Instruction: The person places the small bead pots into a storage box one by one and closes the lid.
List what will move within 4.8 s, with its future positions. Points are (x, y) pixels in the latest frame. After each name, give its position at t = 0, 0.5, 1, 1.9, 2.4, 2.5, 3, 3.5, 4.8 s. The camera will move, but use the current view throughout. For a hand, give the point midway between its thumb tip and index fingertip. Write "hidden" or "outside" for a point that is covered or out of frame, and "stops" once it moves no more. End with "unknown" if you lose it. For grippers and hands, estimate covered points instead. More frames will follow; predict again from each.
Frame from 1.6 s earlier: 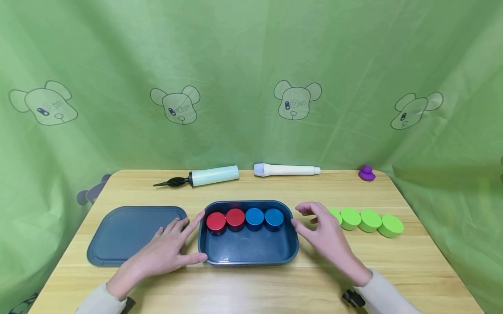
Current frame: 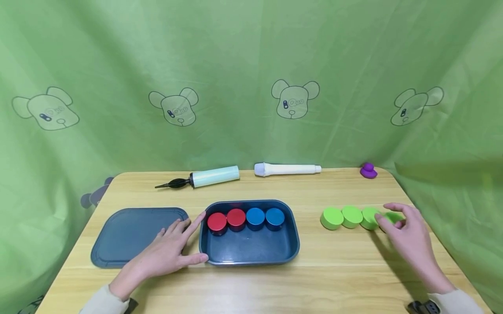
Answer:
green-lidded bead pot: (395, 221) (395, 221) (394, 223) (400, 221) (401, 214) (398, 212) (380, 206) (359, 205) (278, 220)
right hand: (390, 209) (400, 216) (400, 219) (403, 216) (403, 208) (402, 207) (387, 203) (367, 203) (290, 222)

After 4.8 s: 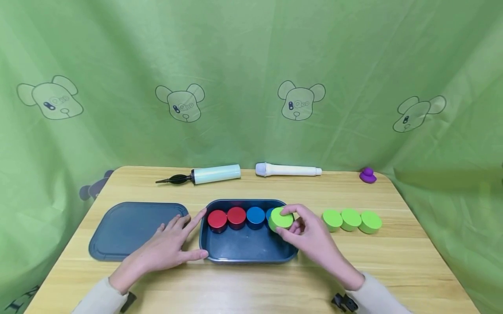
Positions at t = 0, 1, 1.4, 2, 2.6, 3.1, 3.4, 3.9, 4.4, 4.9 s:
green-lidded bead pot: (281, 220) (235, 233) (225, 238) (215, 240) stops
right hand: (291, 223) (246, 235) (237, 240) (232, 242) (236, 240) (252, 231) (268, 224) (299, 215) (337, 208) (368, 207)

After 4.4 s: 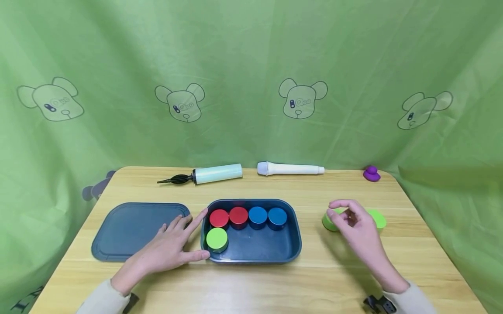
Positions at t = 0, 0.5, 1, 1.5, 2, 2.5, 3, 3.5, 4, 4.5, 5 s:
green-lidded bead pot: (377, 219) (377, 219) (377, 219) (375, 222) (376, 221) (379, 213) (362, 208) (328, 208) (295, 213) (262, 229) (245, 238)
right hand: (340, 208) (372, 207) (385, 214) (380, 220) (381, 220) (386, 212) (370, 208) (338, 210) (307, 216) (274, 233) (258, 241)

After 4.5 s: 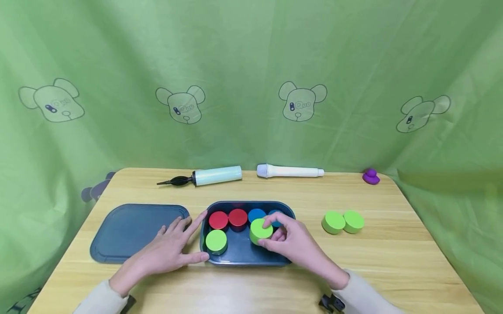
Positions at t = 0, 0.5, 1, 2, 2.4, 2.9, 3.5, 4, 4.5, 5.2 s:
green-lidded bead pot: (262, 231) (245, 240) (239, 242) stops
right hand: (273, 234) (257, 243) (253, 245) (262, 237) (277, 230) (307, 216) (348, 208) (363, 213) (364, 222) (365, 219)

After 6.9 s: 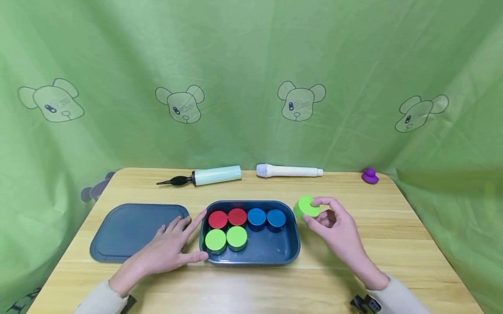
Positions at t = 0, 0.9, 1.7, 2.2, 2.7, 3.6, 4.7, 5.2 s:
green-lidded bead pot: (308, 208) (266, 228) (257, 237) stops
right hand: (319, 210) (279, 232) (270, 241) (272, 239) (280, 234) (326, 218) (343, 221) (343, 217)

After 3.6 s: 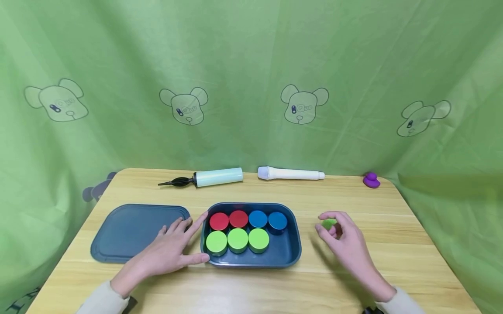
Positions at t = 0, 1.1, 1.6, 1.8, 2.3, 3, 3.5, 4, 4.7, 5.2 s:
green-lidded bead pot: (330, 225) (334, 223) (335, 222) (332, 220) (317, 220) (288, 229) (282, 238) (280, 241) stops
right hand: (328, 221) (344, 224) (344, 220) (342, 219) (328, 221) (299, 232) (293, 240) (293, 245) (293, 243) (298, 231)

